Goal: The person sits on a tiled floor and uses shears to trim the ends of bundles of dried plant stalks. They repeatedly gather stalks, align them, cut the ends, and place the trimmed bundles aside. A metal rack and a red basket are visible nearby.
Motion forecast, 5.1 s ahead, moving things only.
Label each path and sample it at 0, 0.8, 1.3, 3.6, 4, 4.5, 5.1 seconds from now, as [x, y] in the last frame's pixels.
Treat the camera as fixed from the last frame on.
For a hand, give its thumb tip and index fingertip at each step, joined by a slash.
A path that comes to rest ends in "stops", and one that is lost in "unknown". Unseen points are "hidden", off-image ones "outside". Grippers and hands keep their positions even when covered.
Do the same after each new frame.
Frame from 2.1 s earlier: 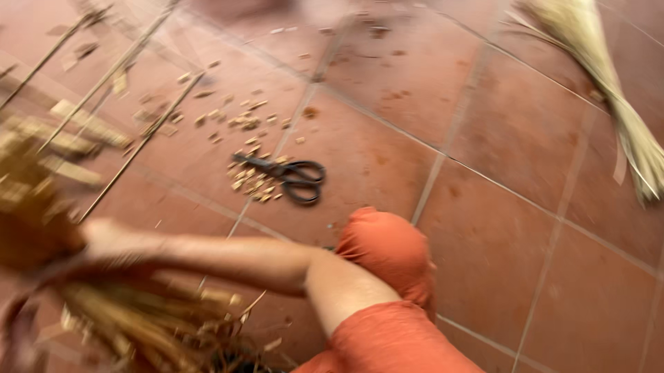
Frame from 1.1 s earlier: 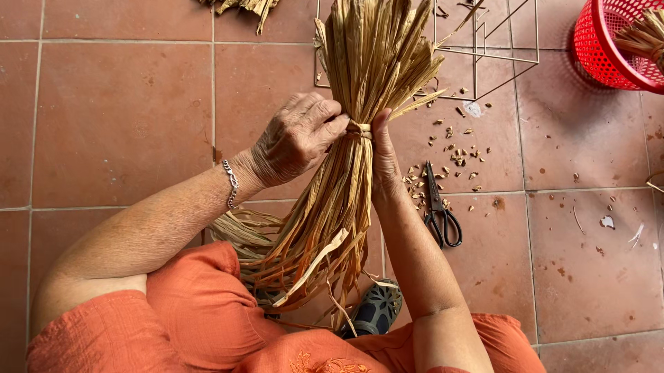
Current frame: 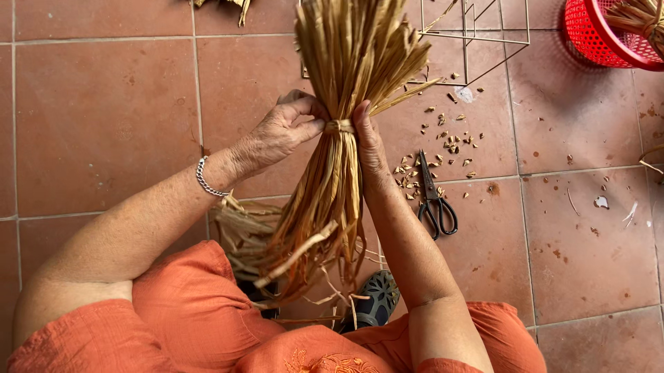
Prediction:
thick tied bundle of dried stalks: [335, 155] [261, 36] [372, 60] hidden outside [504, 318] [470, 315]
slimmer double-tied bundle of dried stalks: [641, 21] [641, 21] [641, 21] hidden [543, 312] [530, 311] [514, 309]
left hand: [325, 124]/[329, 117] [294, 48]/[283, 17] [372, 149]/[361, 22] [298, 200]/[301, 191] [295, 215]/[299, 207] [292, 226]/[296, 216] [288, 232]/[294, 222]
right hand: [367, 104]/[332, 109] [282, 165]/[342, 56] [348, 100]/[363, 62] unknown

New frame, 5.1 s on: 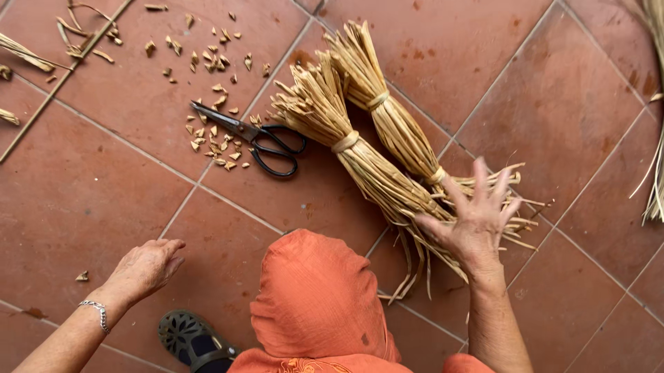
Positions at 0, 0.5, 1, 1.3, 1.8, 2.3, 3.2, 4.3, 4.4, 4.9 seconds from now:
thick tied bundle of dried stalks: [373, 174] [385, 137] [375, 136] [373, 122] [356, 119] [340, 147] stops
slimmer double-tied bundle of dried stalks: [403, 133] [402, 110] [388, 110] [388, 97] [355, 58] [351, 119] stops
light metal wire rack: [41, 52] [41, 52] [41, 52] [41, 52] outside outside outside outside outside outside
small bunch of loose dried stalks: [16, 73] [16, 73] [16, 73] [16, 73] [16, 73] [16, 73] outside outside outside outside
left hand: [180, 261]/[180, 245] [172, 256]/[172, 238] [142, 234]/[136, 222] [112, 204]/[106, 200] outside [122, 119]/[118, 102] outside [111, 227]/[121, 221] stops
right hand: [413, 220]/[446, 172] [380, 157]/[420, 99] [375, 157]/[400, 106] [376, 145]/[403, 94] [351, 106]/[360, 73] [54, 35]/[37, 9] outside outside outside outside

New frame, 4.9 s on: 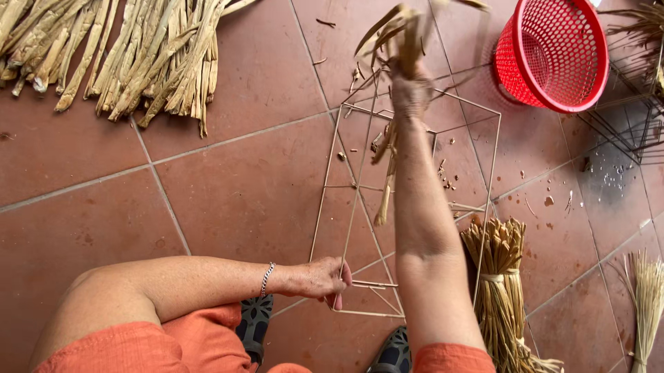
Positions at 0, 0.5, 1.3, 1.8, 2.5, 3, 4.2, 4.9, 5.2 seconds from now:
light metal wire rack: [405, 197] [419, 158] [457, 137] stops
small bunch of loose dried stalks: [405, 73] [434, 146] [484, 274] [404, 226] [422, 234] [403, 206] [405, 231] [413, 221] [371, 168]
left hand: [340, 284]/[343, 282] [367, 164]/[376, 166] [443, 315]/[451, 268] [377, 223]/[381, 223] [422, 227]/[414, 204] [420, 202]/[424, 192] [401, 244]/[421, 235] [392, 183]/[399, 183] [403, 155]/[408, 153]

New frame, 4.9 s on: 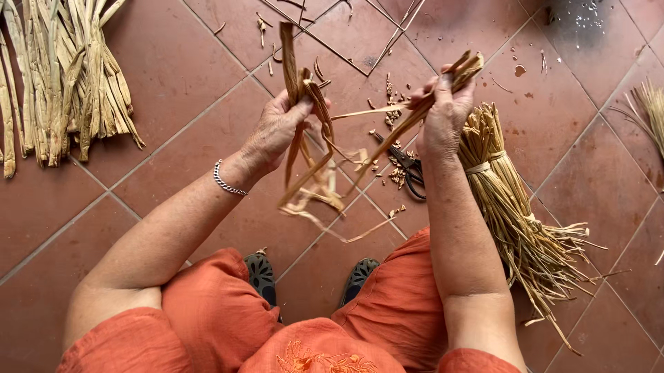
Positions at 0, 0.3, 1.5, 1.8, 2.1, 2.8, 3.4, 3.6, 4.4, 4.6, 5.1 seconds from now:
black shears: [405, 164] [405, 164] [405, 164] [405, 164] [405, 164] [405, 164] [405, 164] [405, 164] [406, 165] [405, 163] [378, 163]
small bunch of loose dried stalks: [358, 130] [286, 93] [339, 90] [342, 89] [539, 123] [455, 88] [299, 150] [263, 149] [298, 178] [312, 186] [321, 185]
left hand: [312, 99]/[321, 97] [296, 60]/[303, 57] [342, 61]/[346, 72] [327, 56]/[318, 47] [262, 123]/[269, 93] [314, 146]/[307, 136] [286, 91]/[293, 94] [225, 81]/[238, 83] [302, 134]/[305, 140] [318, 148]/[318, 147] [327, 145]/[327, 145]
right hand: [449, 74]/[451, 66] [484, 77]/[501, 56] [337, 145]/[355, 89] [376, 135]/[370, 131] [568, 102]/[527, 111] [448, 95]/[443, 99] [335, 219]/[332, 202] [351, 242]/[349, 240] [417, 181]/[416, 168] [409, 182]/[416, 160] [387, 161]/[368, 166]

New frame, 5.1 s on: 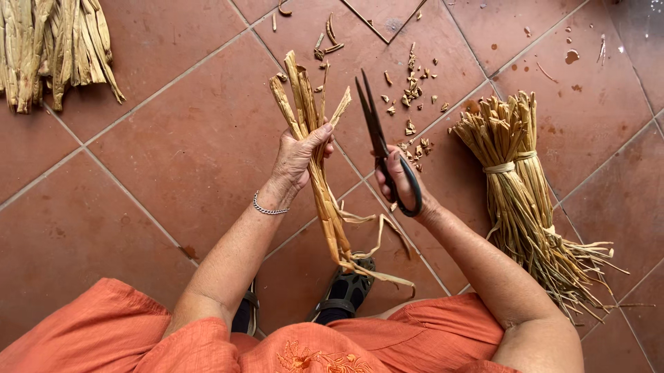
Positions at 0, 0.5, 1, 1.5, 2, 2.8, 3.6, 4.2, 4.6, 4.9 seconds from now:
black shears: [383, 155] [376, 160] [390, 153] [385, 158] [382, 162] [374, 170] [371, 169] [381, 165] [366, 175] [362, 170]
small bunch of loose dried stalks: [316, 171] [322, 175] [322, 179] [327, 184] [325, 183] [322, 184] [319, 188] [321, 190] [314, 189] [312, 189]
left hand: [328, 125]/[329, 124] [332, 130]/[334, 132] [329, 127]/[333, 138] [342, 138]/[343, 151] [332, 129]/[339, 142] [343, 139]/[341, 145] [341, 139]/[347, 157] [347, 139]/[351, 161] [341, 140]/[351, 147] [340, 156]/[337, 134]
right hand: [396, 152]/[374, 154] [385, 154]/[363, 157] [393, 154]/[379, 153] [383, 162]/[380, 150] [387, 170]/[375, 156] [373, 173]/[371, 168] [375, 170]/[362, 164] [378, 166]/[370, 168] [359, 185]/[365, 162] [354, 187]/[368, 160]

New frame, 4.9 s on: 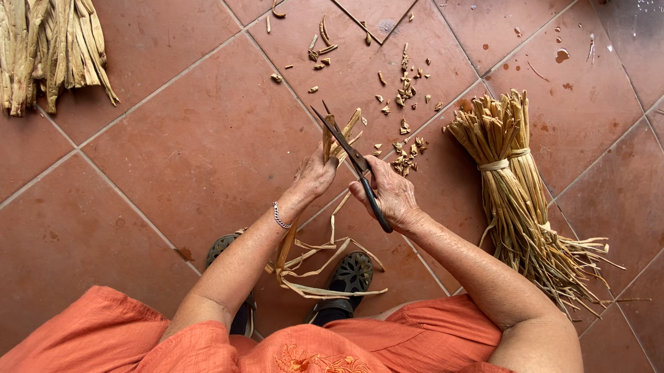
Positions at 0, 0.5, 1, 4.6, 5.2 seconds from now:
black shears: [358, 166] [366, 169] [404, 144] [374, 165] [326, 144]
small bunch of loose dried stalks: [309, 189] [312, 193] [269, 134] hidden [389, 20]
left hand: [336, 155]/[333, 134] [341, 154]/[337, 131] [276, 76]/[284, 85] unknown
right hand: [350, 185]/[364, 158] [359, 179]/[367, 171] [399, 147]/[403, 149] [356, 175]/[379, 146] [352, 61]/[361, 47]

